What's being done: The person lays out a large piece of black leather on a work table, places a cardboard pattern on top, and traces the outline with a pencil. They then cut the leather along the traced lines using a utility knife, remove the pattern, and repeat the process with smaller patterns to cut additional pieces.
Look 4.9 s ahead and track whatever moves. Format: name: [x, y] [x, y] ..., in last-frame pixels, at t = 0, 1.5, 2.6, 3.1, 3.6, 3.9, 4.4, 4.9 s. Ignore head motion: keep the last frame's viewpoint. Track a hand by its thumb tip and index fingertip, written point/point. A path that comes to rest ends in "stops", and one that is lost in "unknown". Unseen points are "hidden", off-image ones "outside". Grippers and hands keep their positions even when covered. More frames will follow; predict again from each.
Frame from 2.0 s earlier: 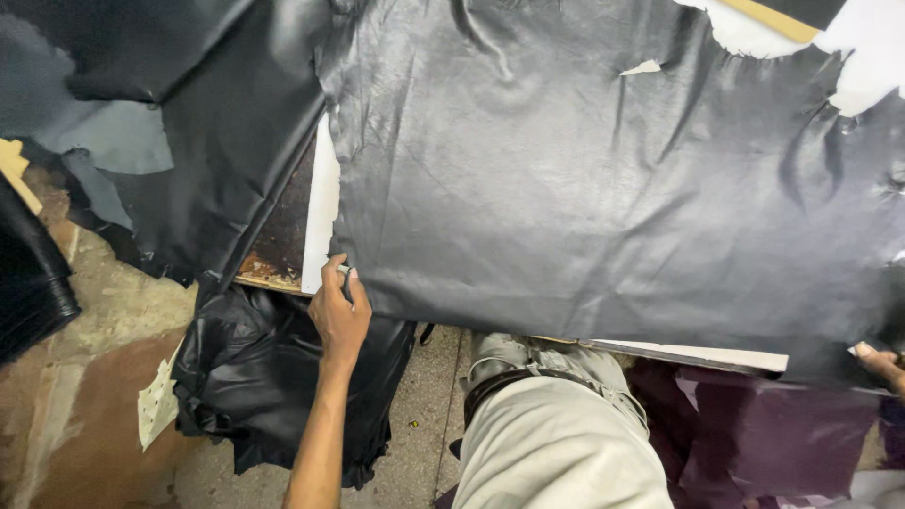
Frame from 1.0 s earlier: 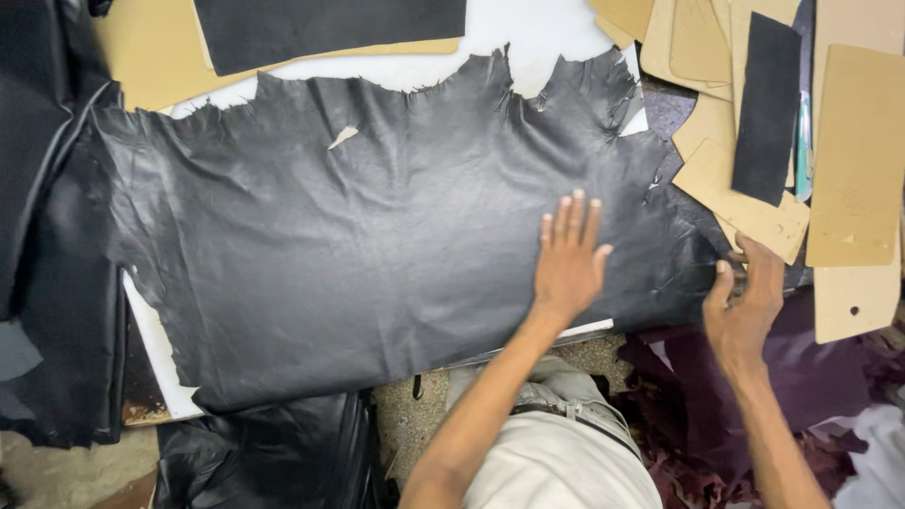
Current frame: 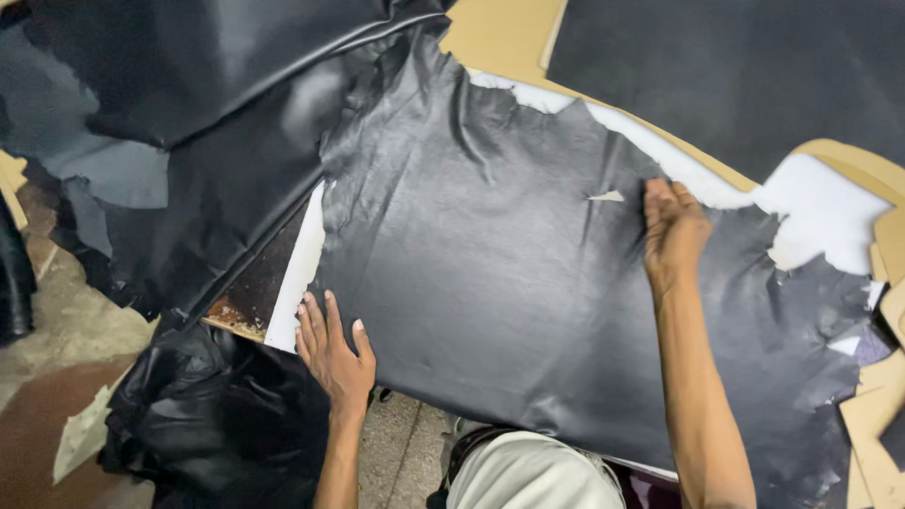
large black leather hide: [566, 283] [554, 221] stops
large cardboard vest pattern: hidden [676, 203] [585, 321] [567, 324] [535, 329] [584, 328] [571, 321] [548, 326]
left hand: [355, 324]/[328, 295] [318, 341]/[309, 313] [404, 349]/[404, 339] [419, 364]/[400, 332] [398, 351]/[382, 320] stops
right hand: [667, 201]/[672, 180] [792, 241]/[795, 237] [732, 462]/[756, 446] [738, 476]/[762, 464] outside [726, 481]/[735, 477] [722, 458]/[731, 449] outside

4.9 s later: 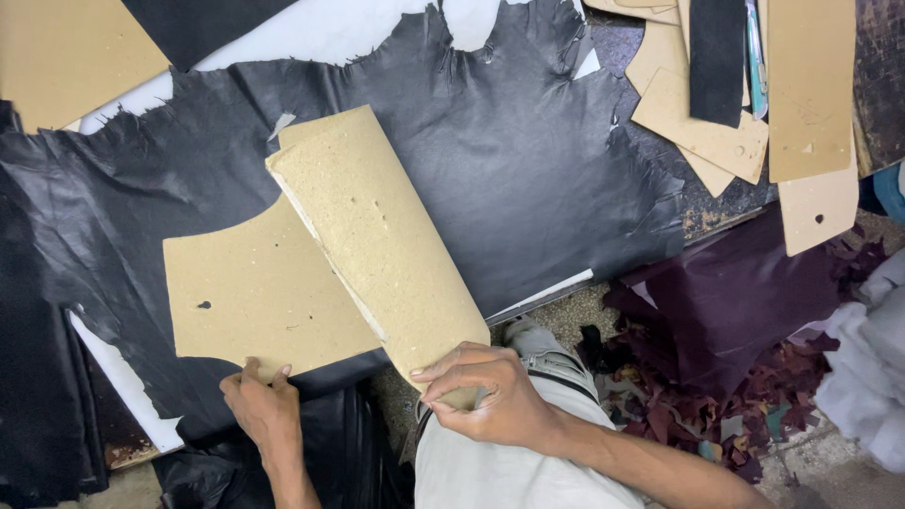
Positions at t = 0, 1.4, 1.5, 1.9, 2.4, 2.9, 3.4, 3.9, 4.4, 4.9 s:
large cardboard vest pattern: [346, 262] [381, 234] [381, 233] [390, 228] [392, 228] [400, 230] [451, 181] [436, 187] [408, 212] [419, 211]
left hand: [287, 371]/[251, 361] [269, 381]/[260, 377] [271, 379]/[262, 377] [274, 380]/[265, 376] [284, 375]/[275, 372] [292, 373]/[288, 371] [412, 360]/[408, 367] [368, 355]/[357, 361] [301, 373]/[288, 366] [304, 376]/[294, 366]
right hand: [430, 407]/[428, 403] [592, 268]/[596, 243] [593, 266]/[596, 244] [588, 270]/[597, 244] [597, 265]/[606, 236] [606, 263]/[610, 220] [601, 247]/[607, 194] [626, 231]/[643, 158] [631, 230]/[647, 159] [634, 240]/[647, 172]

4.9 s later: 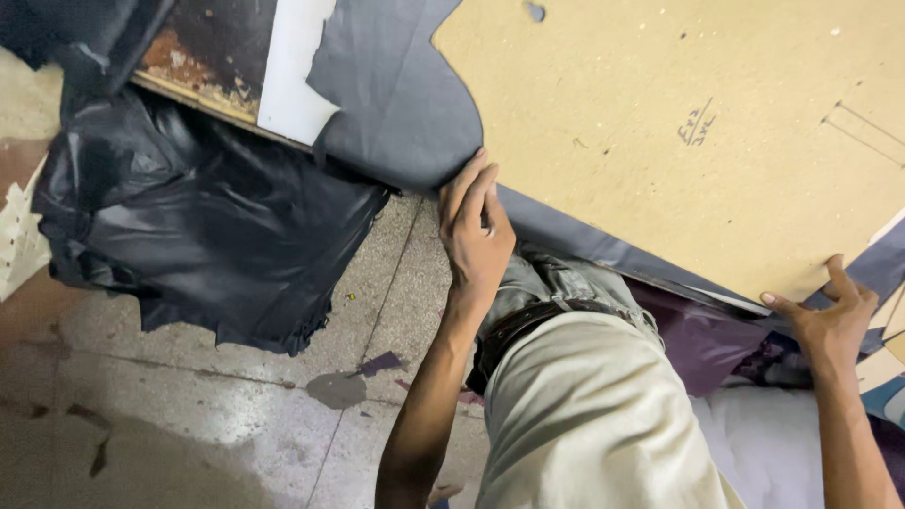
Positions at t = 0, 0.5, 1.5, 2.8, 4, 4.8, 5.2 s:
large black leather hide: [396, 85] [396, 85] [396, 85] [396, 85] [396, 85] [396, 85] outside
large cardboard vest pattern: [721, 134] [707, 138] [748, 141] [704, 126] [583, 155] [648, 119] [731, 141]
left hand: [489, 185]/[493, 167] [480, 188]/[486, 170] [592, 258]/[590, 266] [428, 92]/[387, 6] outside [550, 121]/outside [779, 213]/[821, 157]
right hand: [763, 302]/[834, 270] [746, 300]/[820, 262] [743, 298]/[787, 279] [719, 286]/[766, 267] [650, 397]/[655, 401] [855, 275]/[875, 265] outside

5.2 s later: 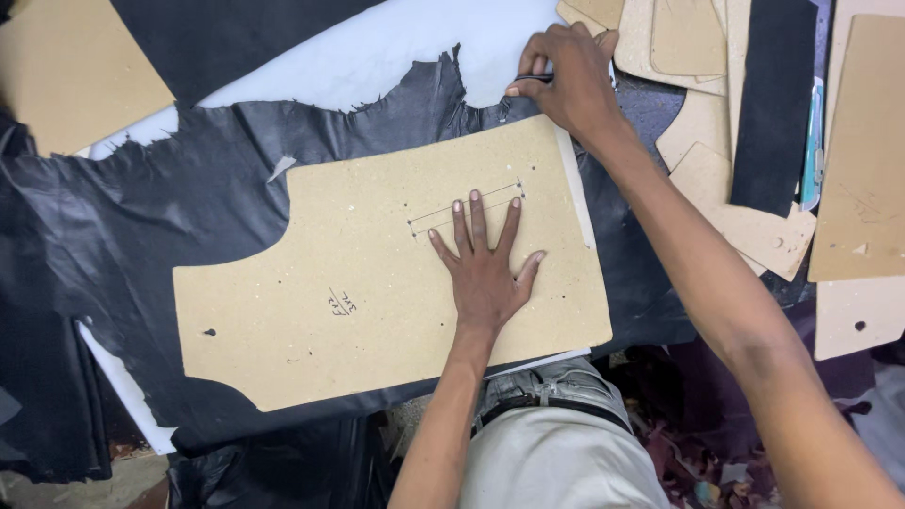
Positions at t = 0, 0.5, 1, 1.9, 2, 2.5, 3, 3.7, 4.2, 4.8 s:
large cardboard vest pattern: [396, 276] [396, 276] [383, 273] [300, 296] [313, 293] [378, 261] [380, 261] [380, 261] [384, 277] [384, 277]
teal utility knife: [813, 144] [813, 144] [813, 144] [813, 144] [813, 144] [813, 144] [813, 144] [813, 144] [813, 144] [809, 106]
left hand: [540, 255]/[515, 203] [546, 266]/[523, 215] [450, 286]/[404, 248] [324, 371]/[240, 331] [323, 374]/[232, 337] [333, 368]/[232, 337] [332, 368]/[229, 338] [331, 366]/[227, 338] [337, 358]/[238, 329] [375, 331]/[298, 302]
right hand: [508, 93]/[527, 62] [531, 75]/[542, 88] [581, 283]/[589, 256] [469, 493]/[465, 498] [473, 491]/[467, 494] [586, 354]/[588, 347] [578, 348]/[587, 332] [600, 339]/[594, 323] [780, 209]/[789, 195] [827, 105]/[848, 91]

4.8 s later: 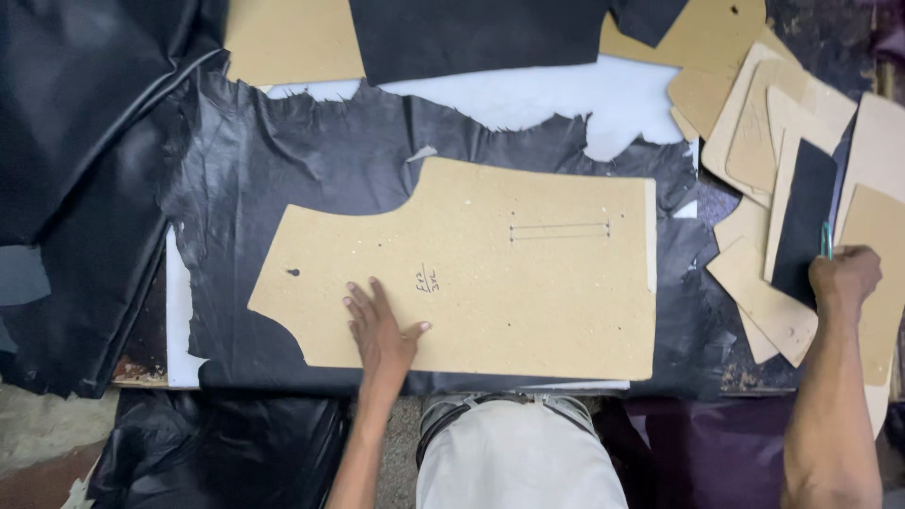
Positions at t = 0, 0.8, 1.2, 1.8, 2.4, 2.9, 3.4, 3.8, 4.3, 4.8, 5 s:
teal utility knife: [826, 243] [402, 131] [477, 133] [717, 173] [686, 195] [694, 347] [695, 398] [765, 394] [475, 328] [201, 275] [187, 282]
left hand: [427, 329]/[369, 280] [517, 344]/[478, 267] [509, 345]/[465, 270] [546, 339]/[522, 276] [622, 384]/[607, 299] [624, 389]/[608, 300] [617, 387]/[602, 296] [564, 340]/[554, 292] [372, 291]/[329, 273] [399, 294]/[370, 276] [399, 295]/[369, 273]
right hand: [834, 249]/[850, 243] [485, 182]/[467, 168] [522, 201]/[507, 179] [688, 209]/[681, 194] [651, 213]/[649, 210] [649, 379]/[654, 361] [644, 418]/[649, 402] [733, 381]/[740, 379] [521, 304]/[518, 295] [322, 284]/[287, 287] [323, 284]/[293, 291]

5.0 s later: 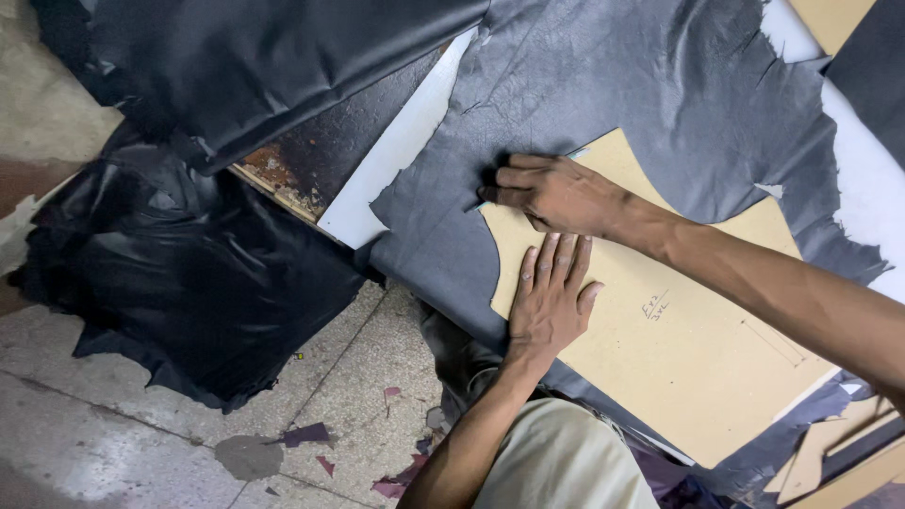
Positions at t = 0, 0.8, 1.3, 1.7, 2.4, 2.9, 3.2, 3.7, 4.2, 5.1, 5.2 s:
teal utility knife: [530, 173] [700, 132] [633, 177] [642, 207] [765, 263] [835, 200] [831, 198] [670, 366] [548, 344] [493, 234] [492, 235]
left hand: [599, 285]/[583, 237] [592, 303]/[579, 258] [580, 311]/[566, 268] [571, 311]/[555, 271] [560, 323]/[543, 278] [561, 324]/[543, 278] [564, 298]/[548, 252] [556, 268]/[561, 217] [485, 200]/[573, 149] [518, 205]/[599, 164] [517, 200]/[598, 167]
right hand: [531, 211]/[490, 191] [685, 165]/[655, 139] [629, 180]/[634, 162] [643, 230]/[646, 193] [741, 290]/[716, 259] [796, 227]/[782, 218] [795, 224]/[781, 194] [663, 356]/[661, 344] [546, 340]/[544, 320] [485, 277]/[486, 227] [487, 279]/[487, 229]

